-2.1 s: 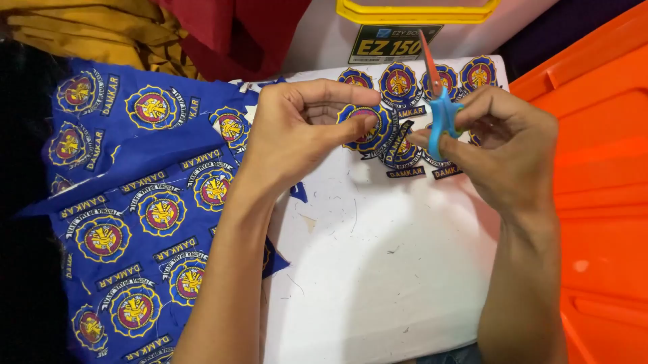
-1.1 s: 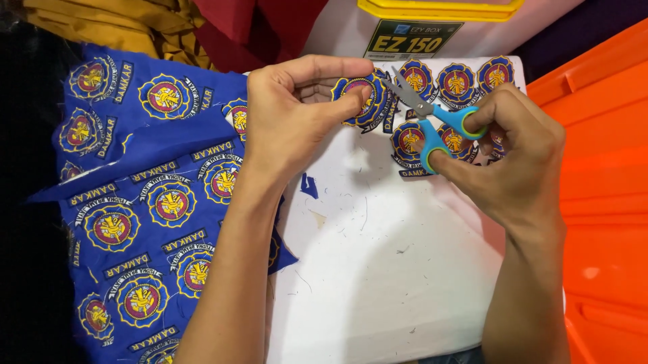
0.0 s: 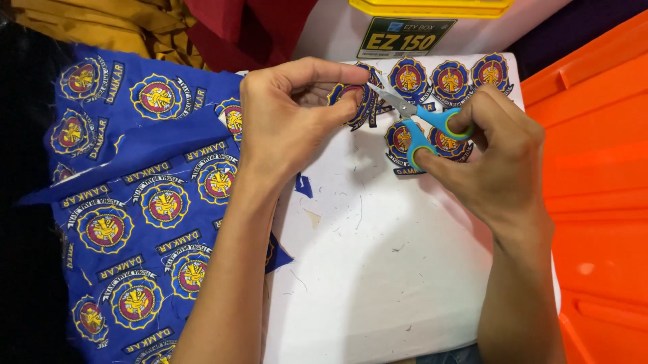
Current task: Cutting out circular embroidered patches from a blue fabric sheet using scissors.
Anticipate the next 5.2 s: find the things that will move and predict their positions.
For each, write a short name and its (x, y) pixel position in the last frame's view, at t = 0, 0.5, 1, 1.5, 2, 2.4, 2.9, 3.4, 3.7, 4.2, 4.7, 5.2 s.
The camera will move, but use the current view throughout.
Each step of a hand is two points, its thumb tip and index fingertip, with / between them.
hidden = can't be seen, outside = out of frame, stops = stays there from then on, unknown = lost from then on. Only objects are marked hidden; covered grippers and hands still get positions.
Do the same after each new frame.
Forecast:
blue-handled scissors: (410, 111) (433, 97) (455, 74) (451, 74) (443, 78) (444, 78) (422, 116) (420, 115) (419, 114) (418, 115) (430, 116) (417, 131)
embroidered DAMKAR patch: (354, 103) (368, 102) (397, 121) (398, 120) (394, 121) (391, 120) (372, 110) (372, 110) (372, 110) (369, 108) (382, 108) (379, 114)
left hand: (356, 89)/(364, 75) (370, 88)/(369, 71) (407, 113)/(404, 93) (408, 108)/(408, 100) (405, 103)/(399, 106) (394, 108)/(394, 105) (367, 88)/(370, 85) (363, 89)/(367, 88) (364, 90)/(367, 90) (362, 89)/(365, 89) (372, 90)/(376, 85) (372, 92)/(378, 90)
right hand: (427, 147)/(469, 141) (417, 138)/(464, 130) (422, 115)/(466, 117) (421, 112)/(471, 118) (417, 117)/(465, 122) (418, 118)/(463, 119) (443, 156)/(483, 145) (446, 145)/(476, 148) (448, 142)/(475, 149) (447, 139)/(468, 149) (435, 156)/(468, 156) (437, 170)/(467, 165)

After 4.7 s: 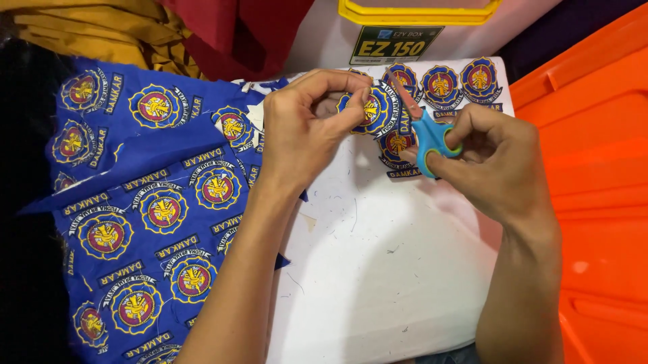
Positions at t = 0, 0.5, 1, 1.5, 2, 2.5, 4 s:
blue-handled scissors: (420, 118) (408, 133) (408, 137) (429, 121) (446, 101) (438, 105) (419, 137)
embroidered DAMKAR patch: (373, 111) (370, 117) (373, 118) (372, 116) (406, 136) (400, 142) (359, 114)
left hand: (362, 95)/(366, 89) (362, 96)/(368, 94) (365, 101)/(368, 101) (363, 99)/(366, 96) (362, 140)/(365, 140) (334, 190)/(361, 182) (360, 101)/(366, 88)
right hand: (427, 157)/(458, 156) (430, 171)/(457, 166) (427, 176)/(456, 169) (442, 157)/(471, 159) (448, 135)/(479, 139) (442, 143)/(470, 141) (422, 189)/(455, 182)

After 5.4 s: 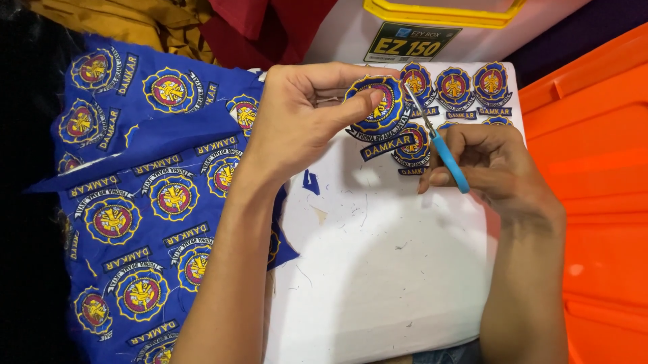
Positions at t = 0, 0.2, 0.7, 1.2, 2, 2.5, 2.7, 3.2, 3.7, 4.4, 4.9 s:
blue-handled scissors: (434, 135) (433, 140) (431, 139) (431, 141) (430, 141) (436, 119) (435, 116) (436, 114) (423, 124) (428, 123) (433, 119)
embroidered DAMKAR patch: (378, 111) (376, 112) (377, 112) (377, 112) (377, 109) (367, 99) (362, 94) (360, 76) (358, 74) (359, 80) (358, 82)
left hand: (383, 96)/(393, 77) (385, 98)/(393, 77) (383, 97)/(391, 80) (383, 99)/(391, 80) (391, 101)/(392, 82) (383, 99)/(379, 74) (382, 90)/(383, 66) (378, 85)/(373, 64) (376, 80)/(373, 62) (382, 76)/(381, 67) (381, 81)/(377, 74)
right hand: (432, 181)/(456, 177) (429, 186)/(458, 179) (427, 180)/(455, 177) (428, 186)/(453, 178) (427, 189)/(449, 176) (424, 154)/(443, 138) (422, 150)/(446, 134) (415, 155)/(462, 143) (407, 156)/(459, 154) (403, 166)/(451, 159) (408, 158)/(453, 158)

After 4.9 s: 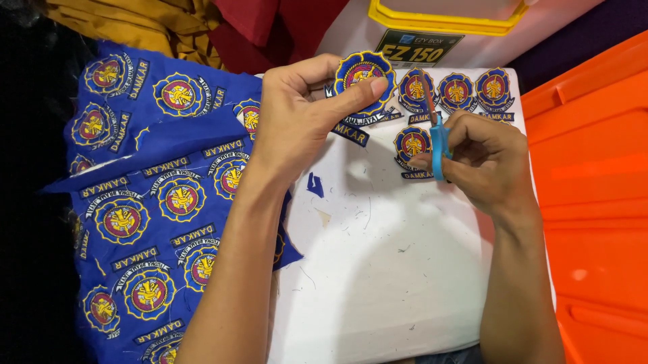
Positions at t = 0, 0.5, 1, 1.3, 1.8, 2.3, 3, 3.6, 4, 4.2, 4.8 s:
blue-handled scissors: (435, 123) (435, 121) (433, 124) (426, 131) (421, 132) (419, 130) (418, 131) (436, 120) (424, 127) (437, 114) (496, 82)
embroidered DAMKAR patch: (361, 88) (366, 73) (367, 76) (367, 81) (364, 76) (363, 76) (363, 76) (361, 75) (367, 73) (368, 73) (396, 87)
left hand: (384, 87)/(380, 80) (380, 74)/(366, 95) (384, 85)/(380, 78) (383, 89)/(384, 69) (380, 84)/(381, 71) (378, 85)/(379, 75) (376, 85)/(379, 75) (376, 84)/(378, 70) (366, 78)/(376, 83) (376, 88)/(374, 66) (382, 103)/(383, 69)
right hand: (410, 162)/(455, 162) (409, 160)/(456, 161) (410, 165)/(451, 163) (405, 171)/(446, 167) (436, 165)/(458, 162) (427, 159)/(461, 159) (416, 160)/(463, 161) (416, 159)/(466, 161) (414, 163)/(457, 164) (413, 151)/(467, 156) (456, 117)/(473, 133)

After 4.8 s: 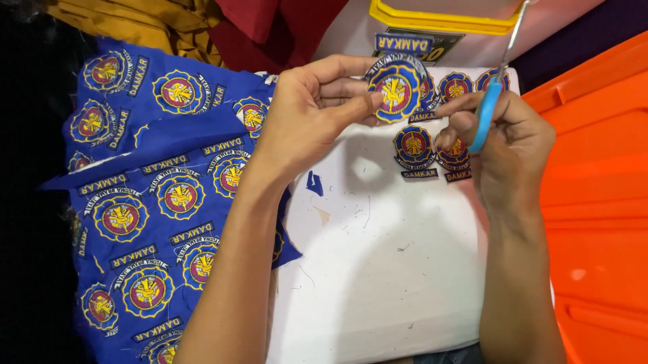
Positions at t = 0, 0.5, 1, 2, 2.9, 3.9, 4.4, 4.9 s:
blue-handled scissors: (497, 81) (458, 96) (436, 136) (423, 137) (412, 117) (404, 117) stops
embroidered DAMKAR patch: (397, 85) (403, 131) (376, 105) (377, 92) (358, 82) stops
left hand: (383, 101)/(383, 67) (404, 118)/(397, 119) (376, 89)/(375, 93) (385, 101)/(380, 76) (367, 81)/(363, 80) (370, 78)/(363, 81) (370, 75)/(368, 75) (370, 74)/(369, 68)
right hand: (456, 116)/(473, 132) (428, 134)/(474, 141) (436, 182)/(439, 186) (444, 175)/(428, 193) (420, 143)/(454, 151) (401, 148)/(442, 158) (410, 147)/(441, 154) (414, 146)/(446, 155)

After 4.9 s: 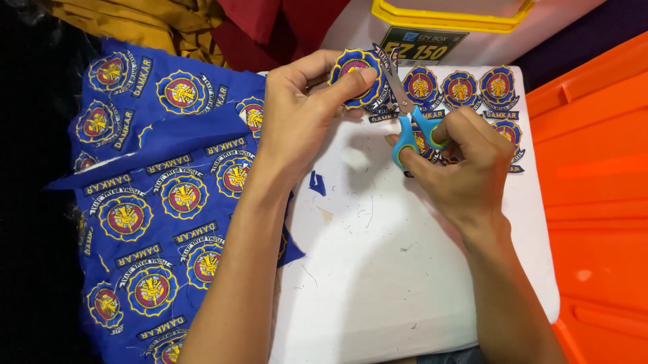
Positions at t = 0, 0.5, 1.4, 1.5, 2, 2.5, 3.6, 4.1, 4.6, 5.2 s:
blue-handled scissors: (409, 112) (407, 113) (406, 113) (406, 112) (443, 94) (445, 101) (457, 94) (441, 98) (446, 94) (453, 94)
embroidered DAMKAR patch: (362, 79) (362, 80) (364, 82) (363, 83) (365, 83) (407, 120) (388, 135) (381, 123) (387, 118) (384, 118)
left hand: (371, 73)/(371, 67) (372, 73)/(372, 69) (372, 74)/(373, 74) (372, 73)/(373, 73) (374, 76)/(374, 74) (420, 134)/(408, 126) (387, 137)/(389, 129) (384, 115)/(391, 95) (374, 95)/(387, 69) (372, 95)/(380, 71)
right hand: (416, 145)/(448, 154) (410, 149)/(444, 156) (419, 139)/(442, 154) (419, 140)/(443, 155) (421, 119)/(458, 148) (416, 133)/(466, 147) (421, 126)/(455, 142) (409, 135)/(448, 146) (412, 129)/(458, 145) (418, 131)/(458, 146)

